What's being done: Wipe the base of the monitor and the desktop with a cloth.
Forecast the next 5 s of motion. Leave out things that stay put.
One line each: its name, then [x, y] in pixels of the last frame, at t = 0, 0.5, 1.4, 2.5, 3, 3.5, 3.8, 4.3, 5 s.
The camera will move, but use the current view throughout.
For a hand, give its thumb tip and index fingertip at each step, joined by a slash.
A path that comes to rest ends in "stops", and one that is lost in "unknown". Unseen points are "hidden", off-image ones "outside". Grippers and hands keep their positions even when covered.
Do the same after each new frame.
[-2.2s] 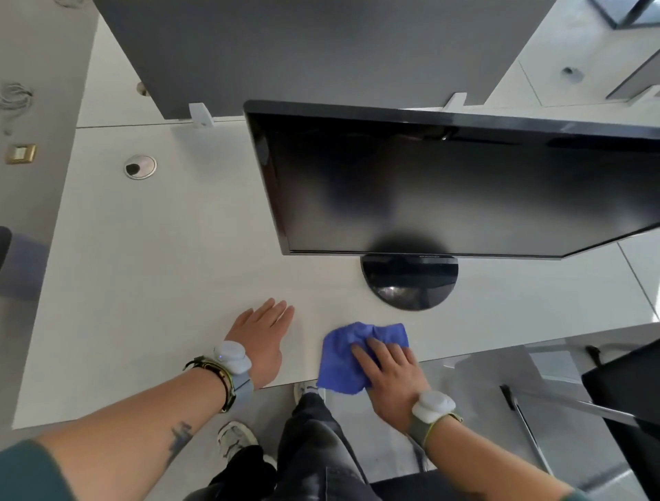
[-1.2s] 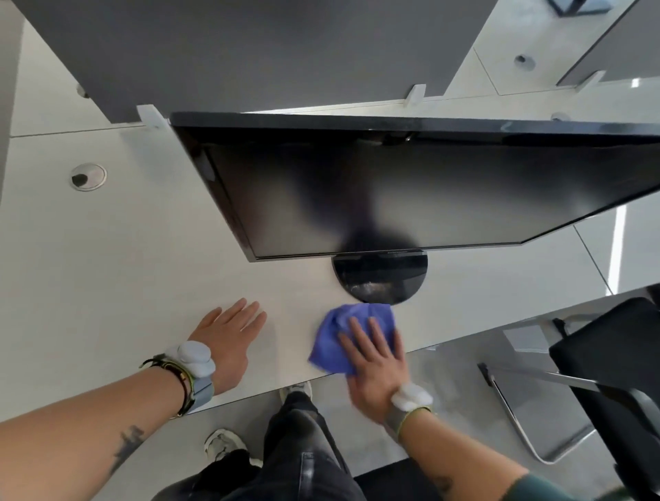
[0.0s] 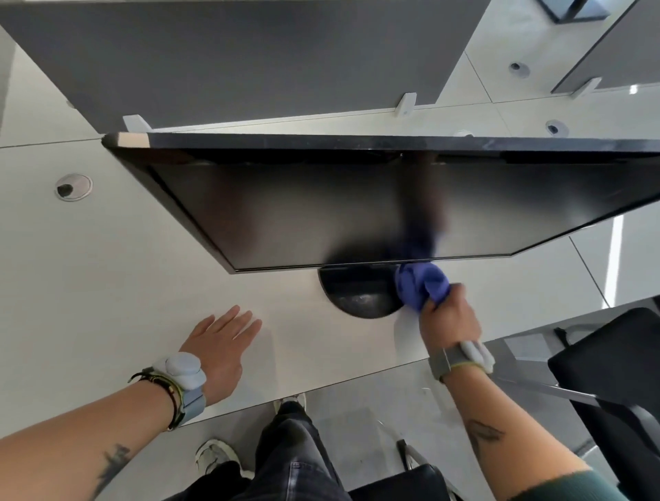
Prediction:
blue cleaning cloth: [421, 284] [403, 317] [254, 290] [122, 254] [196, 158] [7, 224] [42, 298] [136, 283] [277, 227]
left hand: [237, 350]/[258, 310] [238, 345]/[260, 306] [117, 368]/[142, 334] outside outside/[29, 161] outside outside/[4, 176] [42, 201]/[87, 194] [144, 236]/[187, 200]
right hand: [434, 295]/[441, 301] [429, 363]/[412, 336] [231, 297]/[265, 289] [102, 269]/[130, 245] [178, 164]/[204, 157] outside/[8, 220] [11, 293]/[55, 303] [103, 281]/[149, 281] [258, 226]/[285, 222]

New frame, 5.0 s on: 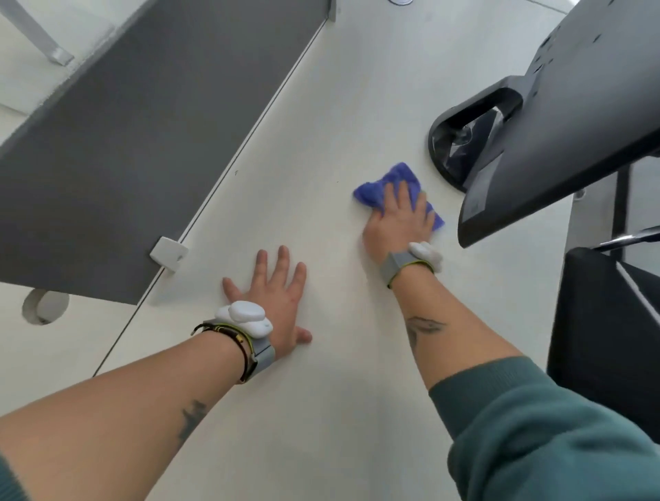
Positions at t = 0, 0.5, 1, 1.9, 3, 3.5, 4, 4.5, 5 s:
blue cleaning cloth: [396, 193] [380, 177] [436, 124] [459, 133] [395, 161] [355, 174] [383, 306] [446, 405] outside
left hand: [310, 328]/[300, 259] [310, 330]/[298, 260] [312, 338]/[308, 236] [311, 337]/[306, 236] [314, 334]/[307, 239] [314, 336]/[308, 236] [262, 343]/[283, 329] [236, 429]/[208, 449] [116, 492]/outside
right hand: [381, 210]/[392, 184] [362, 194]/[378, 165] [435, 142]/[462, 129] [455, 149]/[494, 133] [375, 153]/[394, 135] [325, 184]/[339, 153] [376, 341]/[352, 307] [419, 436]/[414, 383] outside

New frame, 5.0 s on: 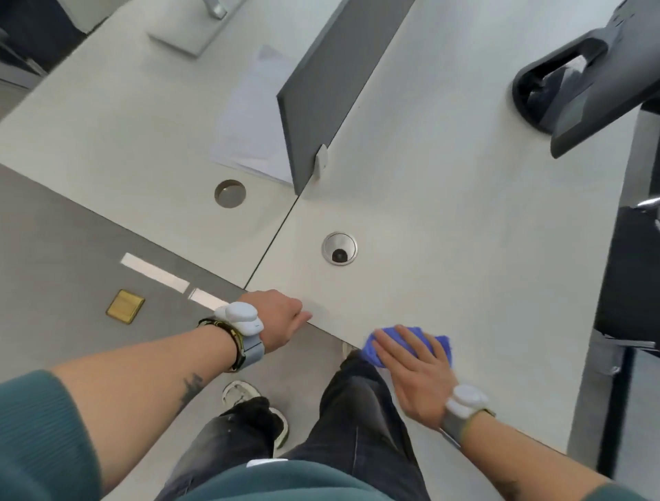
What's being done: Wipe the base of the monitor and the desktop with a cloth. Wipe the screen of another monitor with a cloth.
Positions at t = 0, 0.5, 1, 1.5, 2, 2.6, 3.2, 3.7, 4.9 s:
blue cleaning cloth: [408, 346] [254, 245] [159, 202] [46, 145] [34, 121] [63, 79] [73, 62] [99, 84] outside
left hand: [307, 309]/[285, 319] [168, 315]/[191, 290] [77, 240]/[92, 204] outside outside outside outside/[39, 16] outside/[57, 2] outside
right hand: [398, 376]/[377, 345] [261, 271]/[265, 242] [125, 230]/[131, 193] [19, 186]/[11, 145] [1, 134]/[30, 108] [35, 72]/[71, 59] [61, 48]/[94, 49] [82, 84]/[111, 87] outside

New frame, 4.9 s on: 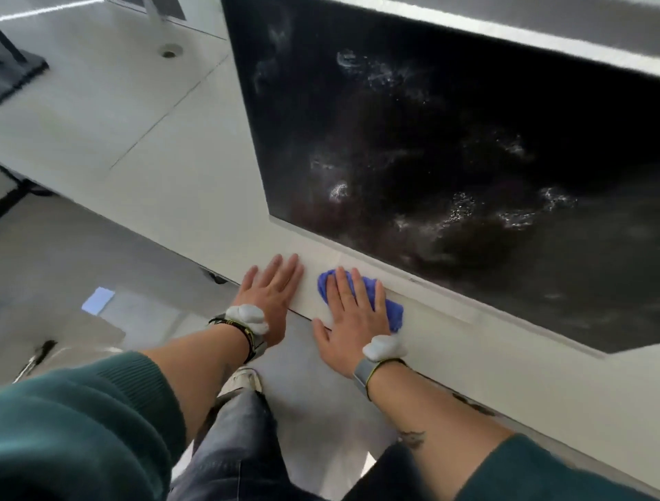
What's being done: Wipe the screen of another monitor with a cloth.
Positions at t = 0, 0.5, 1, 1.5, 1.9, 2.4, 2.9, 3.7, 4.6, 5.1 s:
blue cleaning cloth: [359, 297] [353, 295] [376, 315] [426, 284] [451, 285] [441, 286] [429, 299] [422, 317] [334, 299] [225, 258]
white-framed AOC monitor: [454, 170] [454, 170] [454, 170] [454, 170] [454, 170] [477, 173] [480, 179] [485, 203] [490, 184] [490, 184]
left hand: [271, 311]/[299, 261] [313, 301]/[321, 256] [299, 303]/[317, 257] [348, 299]/[346, 255] [353, 280]/[353, 244] [348, 275]/[352, 243] [337, 285]/[344, 256] [336, 303]/[336, 287] [278, 313]/[287, 278] [179, 287]/[187, 240]
right hand: [320, 316]/[335, 274] [311, 304]/[324, 269] [337, 320]/[353, 285] [424, 311]/[429, 288] [454, 314]/[463, 286] [421, 302]/[443, 280] [419, 321]/[424, 301] [411, 339]/[426, 324] [315, 313]/[336, 289] [194, 279]/[212, 251]

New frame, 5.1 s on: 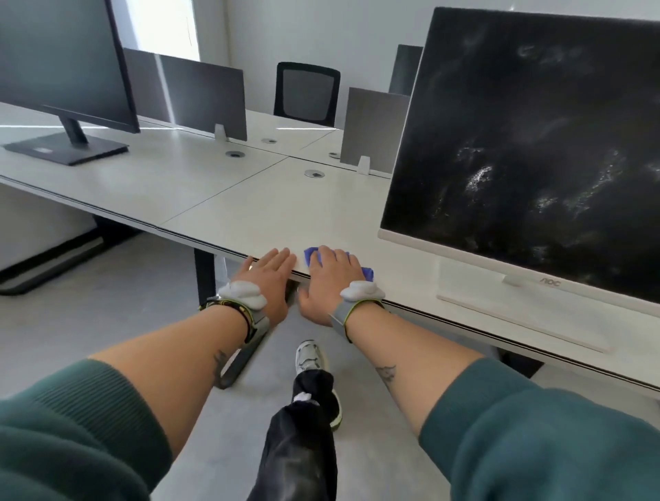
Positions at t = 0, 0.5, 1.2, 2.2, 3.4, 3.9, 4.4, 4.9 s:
blue cleaning cloth: [335, 264] [419, 297] [611, 356] [458, 209] [466, 106] [487, 10] [465, 14] [470, 12]
left hand: [275, 300]/[291, 252] [361, 325]/[383, 278] [499, 377]/[532, 331] [453, 201]/[454, 216] [452, 86]/[455, 91] outside/[450, 28] outside outside
right hand: [302, 284]/[317, 263] [422, 339]/[413, 294] [588, 402]/[603, 379] [450, 201]/[470, 207] [454, 97]/[468, 110] [494, 17]/[496, 36] [468, 44]/[476, 32] [480, 36]/[487, 17]

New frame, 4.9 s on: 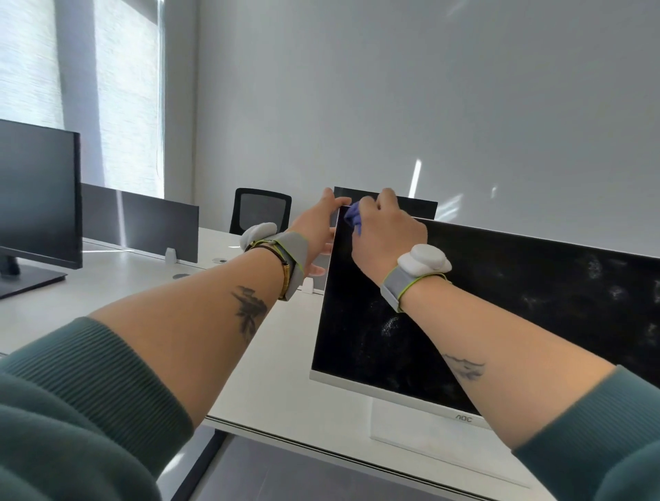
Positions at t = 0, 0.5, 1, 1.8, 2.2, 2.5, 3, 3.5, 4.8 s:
blue cleaning cloth: [354, 216] [350, 207] [346, 221] [346, 226] [359, 210] [345, 212] [341, 229] [344, 226] [348, 231]
left hand: [329, 193]/[351, 204] [331, 195]/[348, 206] [325, 199]/[348, 218] [333, 208]/[347, 232] [336, 205]/[341, 231] [327, 205]/[346, 223] [334, 193]/[344, 206] [333, 195]/[346, 204] [347, 195]/[353, 222]
right hand: [363, 230]/[365, 219] [355, 214]/[359, 203] [354, 234]/[353, 226] [356, 241]/[353, 234] [366, 216]/[370, 208] [354, 217]/[354, 212] [348, 239]/[342, 236] [350, 237]/[346, 232] [361, 247]/[356, 245]

